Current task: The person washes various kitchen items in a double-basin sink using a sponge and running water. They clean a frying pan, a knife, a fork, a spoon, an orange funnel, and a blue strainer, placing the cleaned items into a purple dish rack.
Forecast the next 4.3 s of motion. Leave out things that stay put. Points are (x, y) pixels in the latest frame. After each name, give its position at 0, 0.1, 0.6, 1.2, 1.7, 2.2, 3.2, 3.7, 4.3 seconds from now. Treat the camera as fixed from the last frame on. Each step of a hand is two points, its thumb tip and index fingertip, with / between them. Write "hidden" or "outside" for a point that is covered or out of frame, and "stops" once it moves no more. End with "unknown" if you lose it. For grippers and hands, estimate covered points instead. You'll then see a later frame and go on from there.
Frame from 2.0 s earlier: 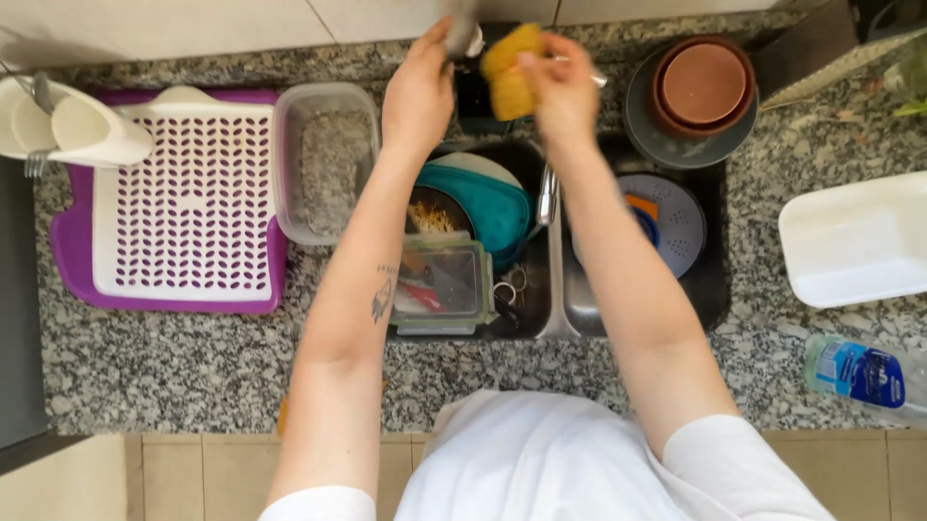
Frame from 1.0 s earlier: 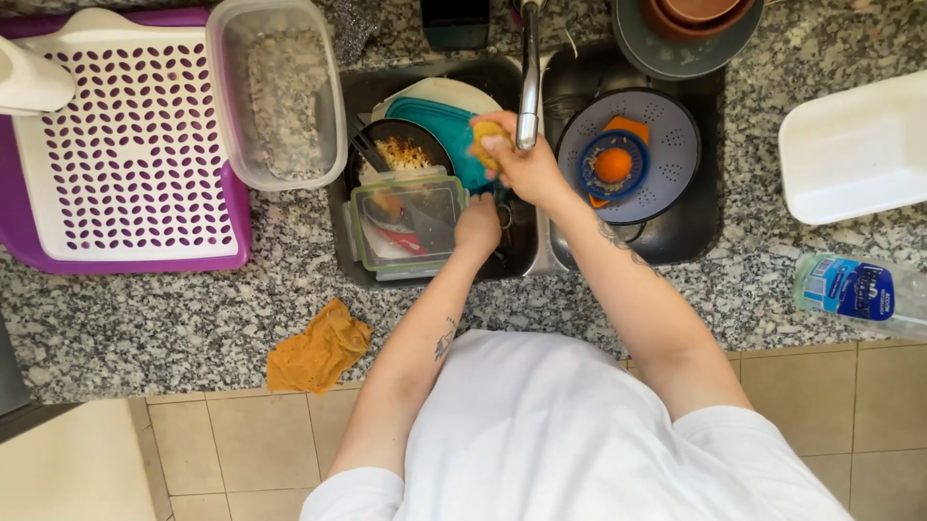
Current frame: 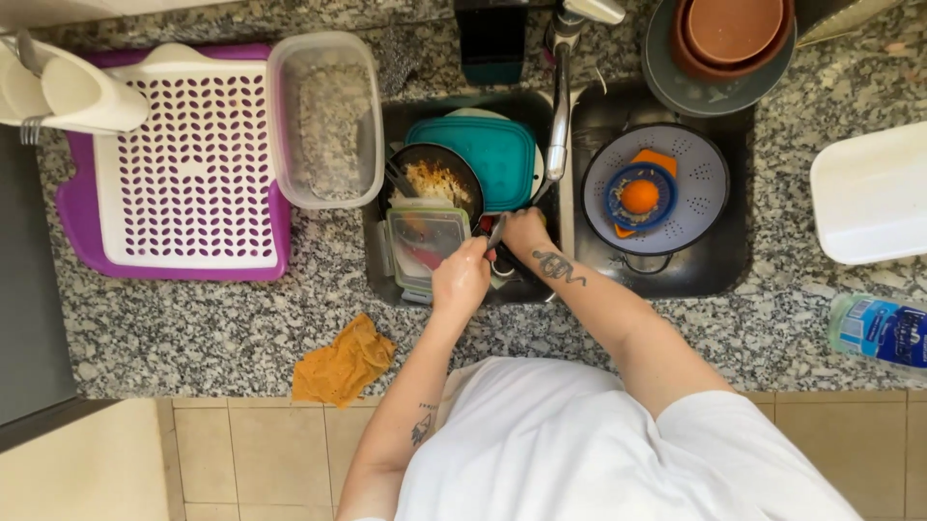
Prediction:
yellow sponge: hidden hidden hidden hidden hidden (540, 193) (523, 161) (525, 167) (560, 180)
bunch of cutlery (spoons and knife): (492, 237) (495, 237) (496, 223) (500, 204) (514, 197) (506, 182) (490, 202) (497, 206) (527, 168)
left hand: (479, 258)/(487, 264) (479, 259)/(487, 265) (491, 241)/(495, 241) (503, 220)/(505, 227) (516, 215)/(525, 208) (515, 189)/(513, 202) (504, 203)/(508, 201) (511, 209)/(516, 218) (541, 155)/(546, 176)
right hand: (513, 229)/(510, 220) (517, 232)/(517, 225) (526, 255)/(531, 257) (532, 248)/(523, 243) (548, 249)/(547, 260) (531, 162)/(532, 161) (508, 166)/(515, 150) (499, 175)/(511, 159) (551, 184)/(552, 167)

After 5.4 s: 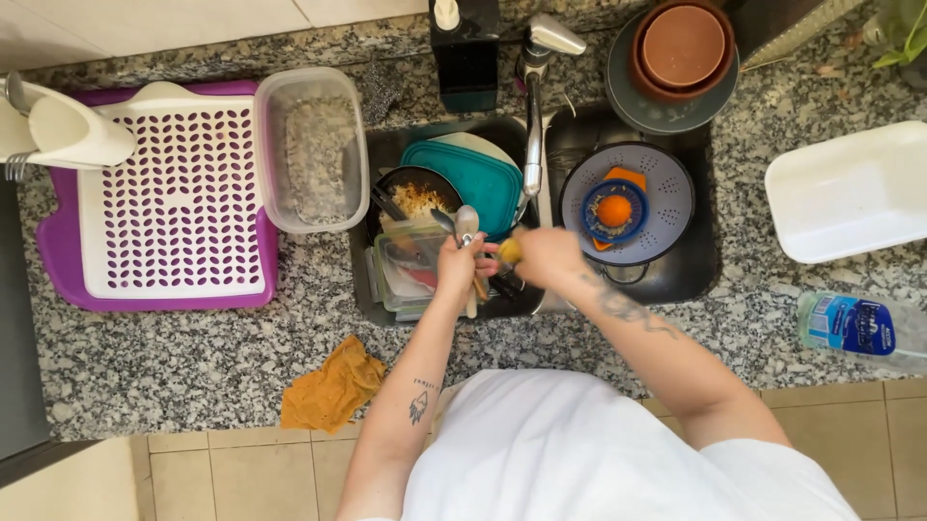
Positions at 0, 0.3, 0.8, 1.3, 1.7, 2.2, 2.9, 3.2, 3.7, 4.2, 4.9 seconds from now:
yellow sponge: (510, 250) (519, 219) (524, 209) (498, 215) (537, 210) (586, 204) (598, 196) (604, 191) (615, 184) (496, 204) (517, 185)
bunch of cutlery (spoons and knife): (468, 246) (500, 224) (483, 222) (488, 234) (481, 227) (528, 200) (509, 210) (486, 218) (499, 223) (458, 247) (454, 259)
wire whisk: hidden hidden hidden hidden hidden hidden hidden hidden (570, 192) (483, 220) (496, 222)
left hand: (481, 234)/(479, 238) (511, 210)/(509, 209) (509, 219)/(499, 217) (504, 240)/(492, 233) (491, 238)/(490, 238) (546, 175)/(544, 183) (534, 201)/(526, 219) (521, 218)/(511, 221) (521, 213)/(523, 200) (491, 231)/(482, 239) (479, 244)/(474, 239)
right hand: (518, 269)/(525, 252) (515, 245)/(518, 209) (538, 185)/(516, 176) (484, 191)/(491, 200) (510, 138)/(529, 140) (573, 178)/(578, 181) (556, 153)/(556, 156) (562, 153)/(561, 154) (600, 158)/(597, 156) (489, 193)/(488, 170) (523, 152)/(513, 165)

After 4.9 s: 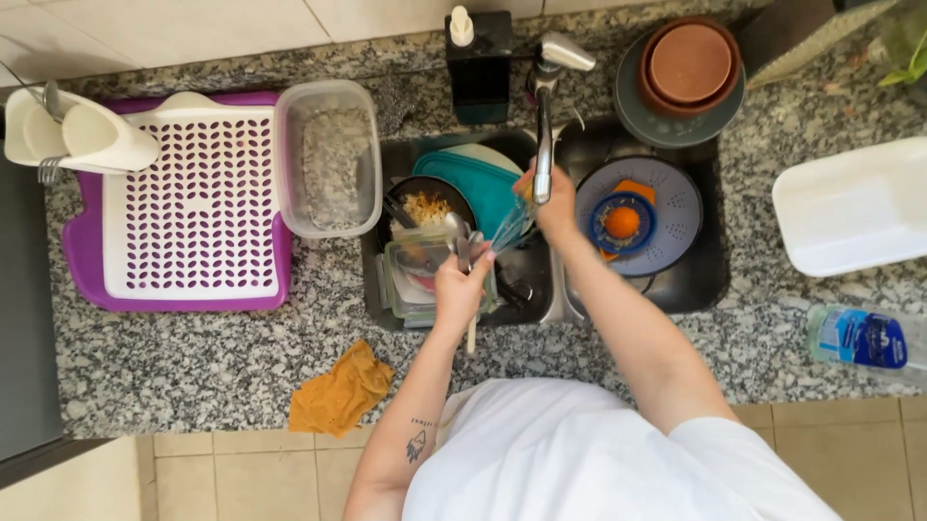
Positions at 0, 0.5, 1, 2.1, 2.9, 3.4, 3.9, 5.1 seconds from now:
yellow sponge: (529, 195) (519, 196) (493, 226) stops
bunch of cutlery (spoons and knife): (465, 266) (464, 267) (503, 274) (519, 221) (498, 176) (552, 234) (568, 215) (427, 238)
wire whisk: (507, 232) (503, 229) (531, 231) (597, 194) (559, 182) (604, 243) (616, 238) (509, 177)
left hand: (491, 252)/(486, 248) (489, 254)/(489, 250) (522, 255)/(525, 252) (529, 188)/(531, 198) (499, 163)/(509, 159) (546, 209)/(538, 196) (512, 179)/(537, 182) (434, 229)/(427, 215)
right hand: (535, 163)/(524, 176) (544, 171)/(517, 173) (557, 164)/(533, 185) (571, 186)/(571, 187) (521, 192)/(529, 202) (578, 262)/(589, 248) (581, 242)/(591, 236) (498, 192)/(511, 187)

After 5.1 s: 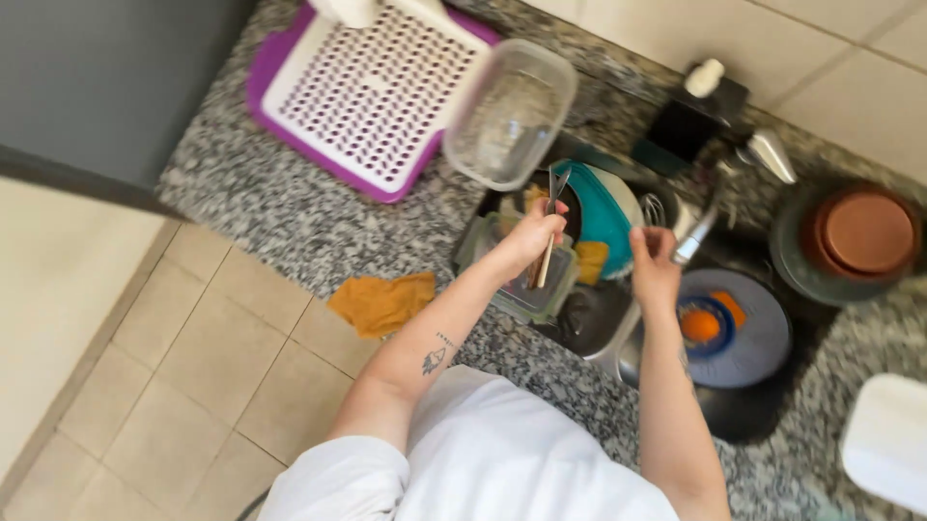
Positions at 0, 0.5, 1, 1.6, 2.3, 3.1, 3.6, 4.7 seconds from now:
bunch of cutlery (spoons and knife): (549, 229) outside outside outside outside outside stops
wire whisk: (652, 224) (606, 285) outside hidden hidden hidden hidden hidden
orange plastic juicer: (702, 321) (702, 321) (702, 321) (702, 321) (702, 321) (607, 277) (557, 245) (552, 240)
blue strainer ring: (702, 326) (702, 326) (702, 326) (702, 326) (702, 326) (615, 279) hidden (614, 304)
left hand: (563, 225)/(562, 210) outside outside outside (459, 204)/(458, 180) (651, 265)/(641, 263) (615, 228)/(592, 202) (612, 253)/(591, 193)
right hand: (635, 230)/(645, 233) (585, 285)/(612, 278) outside (374, 34)/(388, 27) (700, 349)/(726, 348) (653, 297)/(679, 270) (602, 220)/(610, 215) (596, 260)/(606, 247)

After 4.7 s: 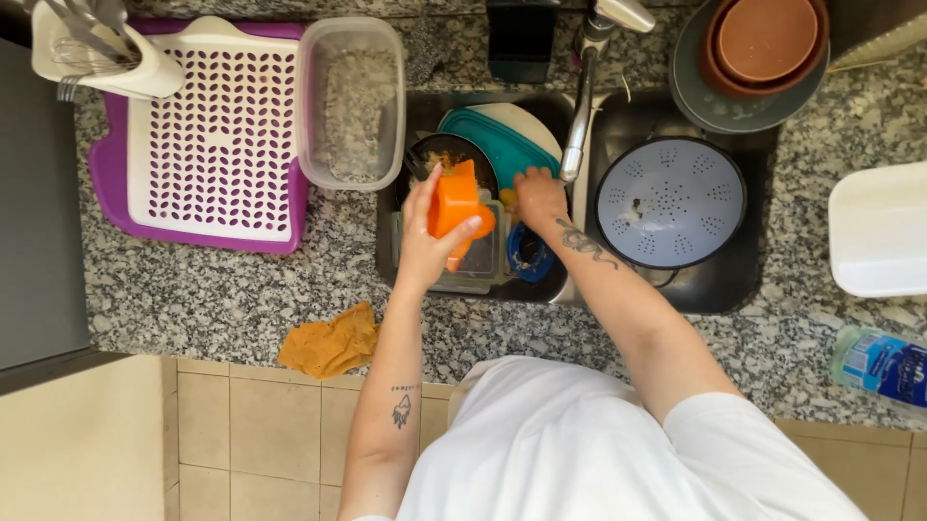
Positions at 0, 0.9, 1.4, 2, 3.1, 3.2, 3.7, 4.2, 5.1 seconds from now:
yellow sponge: (510, 200) (550, 170) (551, 155) hidden (543, 238) stops
orange plastic juicer: (459, 213) (529, 198) (528, 194) (527, 196) (532, 172) (536, 173) (529, 174) (537, 186) (534, 189)
left hand: (483, 221)/(438, 166) (534, 160)/(516, 159) (501, 158)/(511, 172) (535, 173)/(516, 142) (546, 185)/(524, 157) (552, 196)/(530, 163) (532, 201)/(513, 167) (543, 230)/(528, 188) (512, 192)/(523, 181)
right hand: (520, 204)/(523, 187) (552, 171)/(568, 158) (561, 152)/(572, 142) (576, 164)/(573, 157) (553, 190)/(561, 164) (553, 190)/(566, 169) (556, 191)/(559, 160) (550, 190)/(548, 170) (533, 205)/(552, 178)

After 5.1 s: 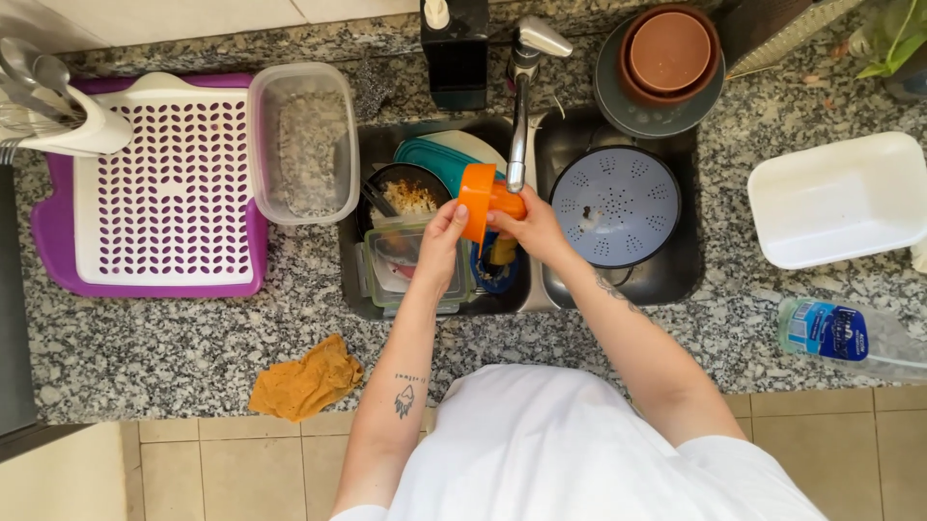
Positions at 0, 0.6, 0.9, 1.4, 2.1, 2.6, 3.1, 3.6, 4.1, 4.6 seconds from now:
orange plastic juicer: (487, 203) (487, 206) (489, 203) (528, 204) (485, 193) (480, 200) (479, 209) (449, 240) (156, 142) (127, 132)
left hand: (463, 205)/(473, 195) (458, 209)/(467, 197) (465, 212)/(475, 195) (517, 195)/(518, 167) (507, 189)/(482, 166) (477, 194)/(462, 189) (483, 252)/(454, 221) (449, 299)/(431, 248) (142, 161)/(114, 164) (149, 185)/(100, 182)
right hand: (485, 215)/(500, 189) (504, 212)/(500, 195) (504, 196)/(501, 185) (500, 221)/(511, 208) (470, 210)/(479, 194) (477, 184)/(493, 181) (471, 225)/(488, 190) (468, 210)/(451, 219) (453, 217)/(454, 214) (490, 251)/(474, 227)

